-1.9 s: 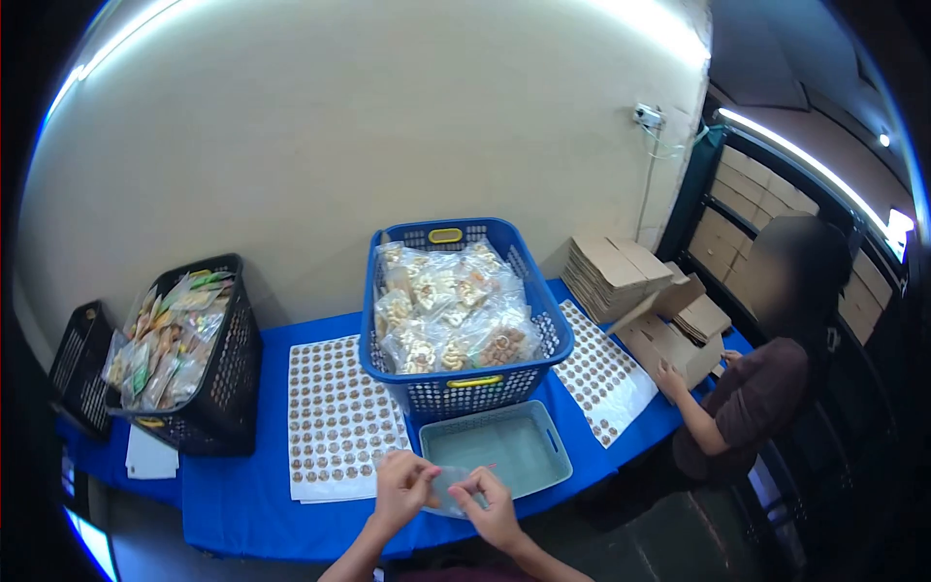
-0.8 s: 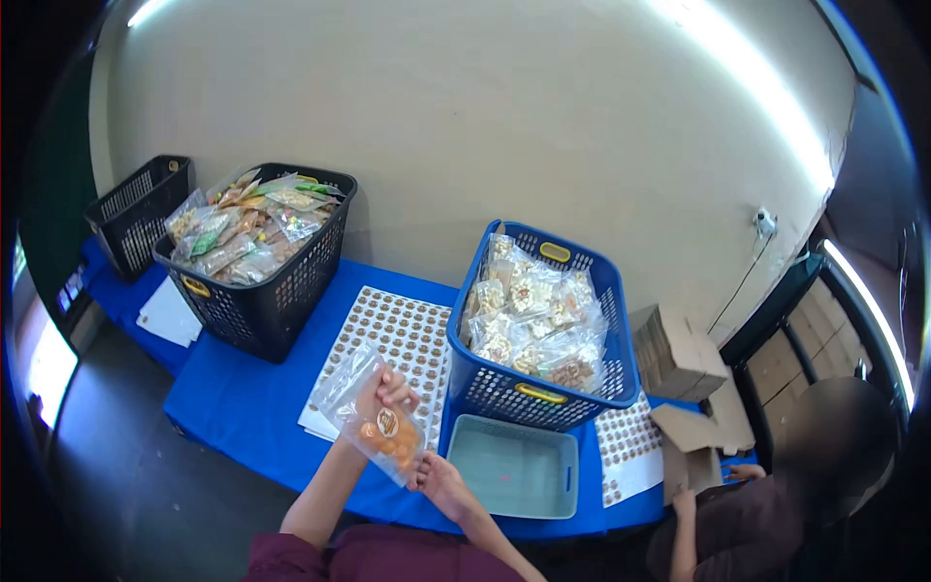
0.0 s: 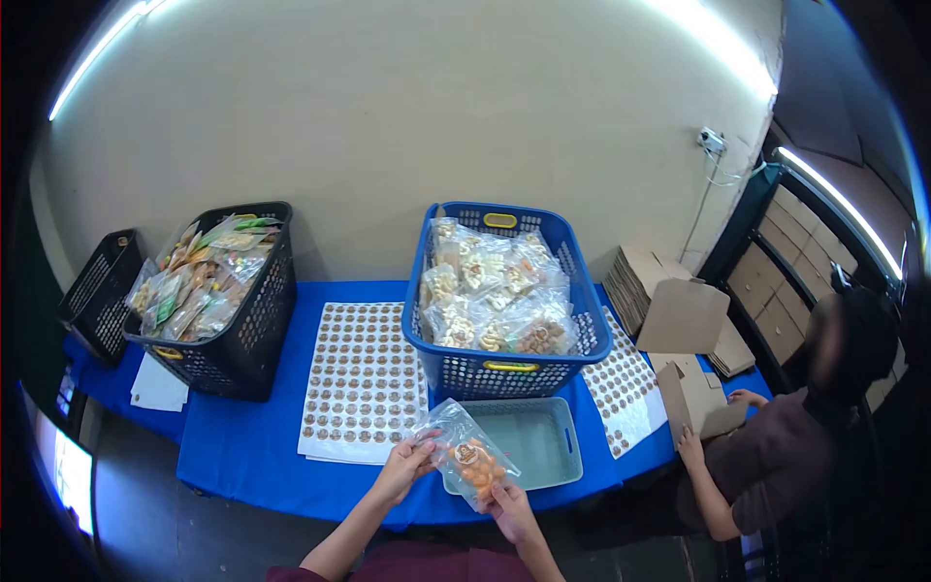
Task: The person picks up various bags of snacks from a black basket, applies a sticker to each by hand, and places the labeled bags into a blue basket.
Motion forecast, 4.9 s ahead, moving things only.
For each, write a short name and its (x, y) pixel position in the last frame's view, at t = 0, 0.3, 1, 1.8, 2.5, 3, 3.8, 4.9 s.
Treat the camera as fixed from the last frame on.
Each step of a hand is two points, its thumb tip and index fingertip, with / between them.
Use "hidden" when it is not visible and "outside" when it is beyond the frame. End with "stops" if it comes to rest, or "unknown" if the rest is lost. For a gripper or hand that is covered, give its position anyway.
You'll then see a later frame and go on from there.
clear bag of orange snacks: (468, 455) (678, 398) (537, 339) stops
clear bag of brown and multicolored candies: hidden hidden hidden hidden (116, 282) (244, 407) (151, 385) (152, 395)
left hand: (430, 443)/(437, 432) (426, 439)/(435, 432) (302, 454)/(305, 449) (160, 323)/(159, 316) (122, 305)/(121, 289) (231, 425)/(249, 421) (151, 394)/(153, 381) (154, 405)/(154, 391)
right hand: (494, 485)/(485, 484) (674, 452)/(667, 445) (574, 367)/(595, 352) (312, 412)/(308, 429) (331, 444)/(323, 454) (234, 445)/(235, 449) (304, 438)/(312, 426) (305, 438)/(306, 431)

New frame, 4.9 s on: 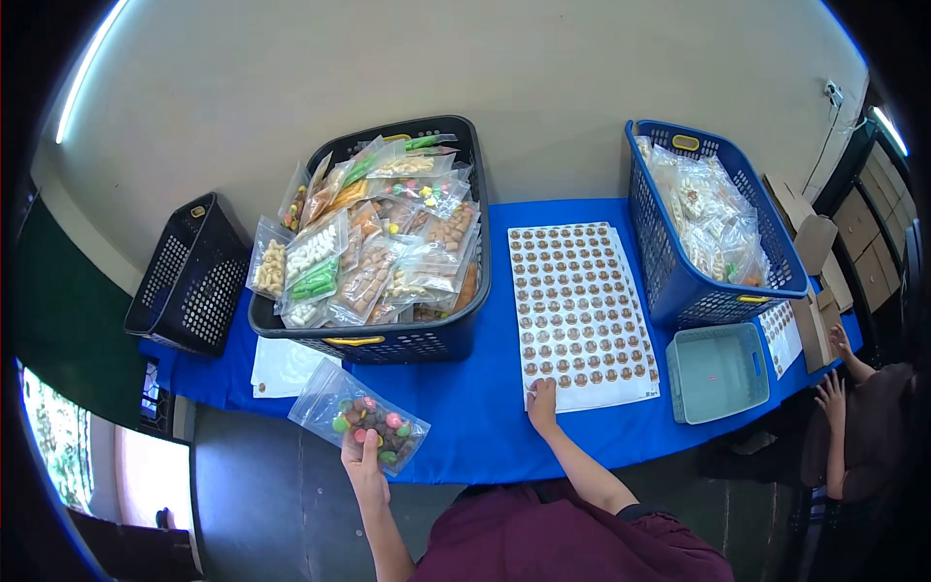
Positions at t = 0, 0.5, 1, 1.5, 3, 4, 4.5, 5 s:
clear bag of brown and multicolored candies: (361, 418) (370, 412) (394, 412) (493, 399) (523, 405) (493, 406) (500, 402) (539, 389)
round brown sticker: (532, 388) (535, 388) (538, 398) (531, 417) (525, 421) (502, 421) (505, 419) (540, 408)
left hand: (372, 433)/(360, 410) (383, 427)/(374, 404) (408, 429)/(401, 404) (492, 408)/(505, 393) (529, 438)/(525, 411) (504, 430)/(504, 420) (511, 432)/(507, 408) (539, 426)/(535, 400)
right hand: (531, 393)/(534, 386) (536, 393)/(538, 389) (543, 388)/(537, 392) (548, 412)/(545, 405) (526, 403)/(534, 401) (508, 419)/(521, 405) (509, 413)/(520, 402) (553, 391)/(552, 388)

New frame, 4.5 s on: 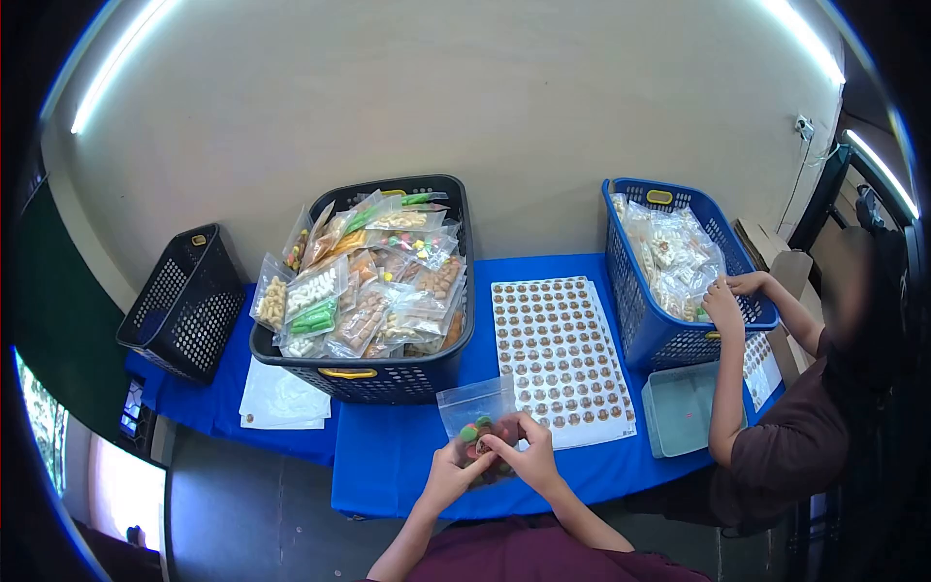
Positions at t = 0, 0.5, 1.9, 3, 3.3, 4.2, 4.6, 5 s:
clear bag of brown and multicolored candies: (482, 428) (516, 417) (580, 385) (630, 393) (622, 394) (582, 473) (551, 434) (543, 486)
round brown sticker: (486, 442) (518, 432) (593, 396) (638, 401) (628, 404) hidden hidden hidden
left hand: (492, 455)/(488, 434) (517, 449)/(513, 427) (595, 406)/(594, 382) (636, 394)/(635, 395) (621, 399)/(612, 384) (586, 456)/(588, 451) (546, 399)/(546, 408) (562, 451)/(562, 455)
right hand: (490, 437)/(499, 427) (528, 417)/(528, 415) (801, 367)/(793, 358) (641, 409)/(635, 395) (631, 415)/(624, 396) (596, 461)/(603, 458) (572, 478)/(583, 478) (566, 497)/(572, 480)

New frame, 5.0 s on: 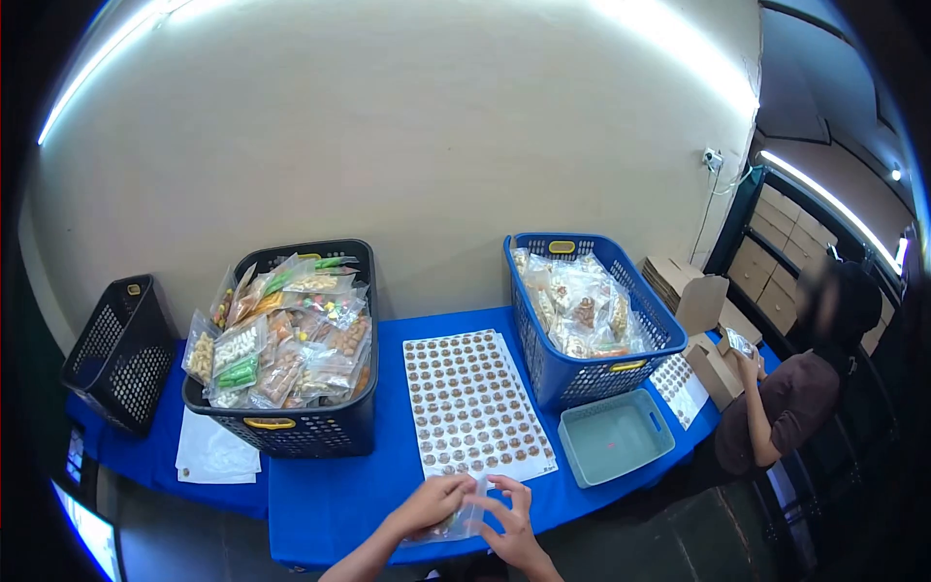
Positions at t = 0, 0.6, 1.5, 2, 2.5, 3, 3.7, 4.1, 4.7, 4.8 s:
clear bag of brown and multicolored candies: (454, 517) (441, 495) (508, 459) (549, 429) (545, 412) (573, 312) (612, 337) stops
round brown sticker: hidden hidden (541, 449) (576, 421) (580, 408) hidden hidden hidden hidden hidden
left hand: (465, 483)/(467, 487) (444, 471)/(442, 474) (511, 384)/(541, 395) (586, 433)/(582, 437) (583, 435)/(579, 449) (611, 340)/(600, 343) (540, 420)/(520, 406) (341, 437)/(333, 428) (294, 373)/(275, 355) (299, 379)/(285, 358)
right hand: (472, 523)/(474, 506) (456, 514)/(466, 517) (557, 461)/(544, 470) (603, 433)/(594, 446) (610, 434)/(602, 447) (651, 449)/(646, 453) (639, 417)/(642, 407) (588, 417)/(586, 419) (537, 443)/(542, 447) (529, 451)/(533, 455)

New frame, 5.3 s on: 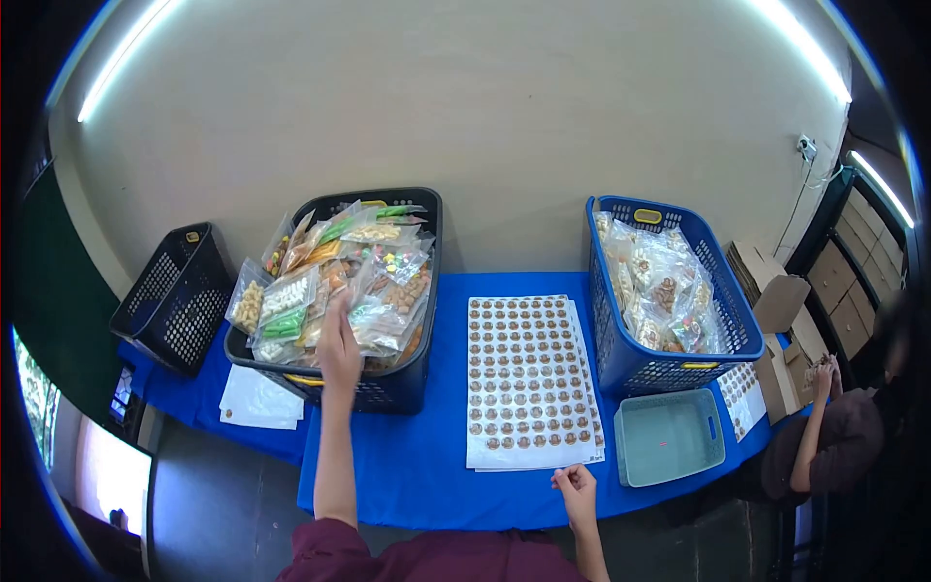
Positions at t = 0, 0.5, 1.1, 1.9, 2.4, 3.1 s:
clear bag of brown square snacks: (336, 308) (536, 421) (377, 393) (340, 401) (337, 406) (354, 413)
left hand: (344, 316)/(347, 291) (511, 460)/(514, 425) (379, 412)/(379, 389) (341, 419)/(330, 398) (339, 423)/(330, 403) (357, 429)/(345, 407)
right hand: (558, 471)/(559, 477) (566, 454)/(538, 415) (505, 439)/(506, 432) (493, 446)/(497, 440) (494, 449)/(497, 442) (501, 448)/(501, 441)

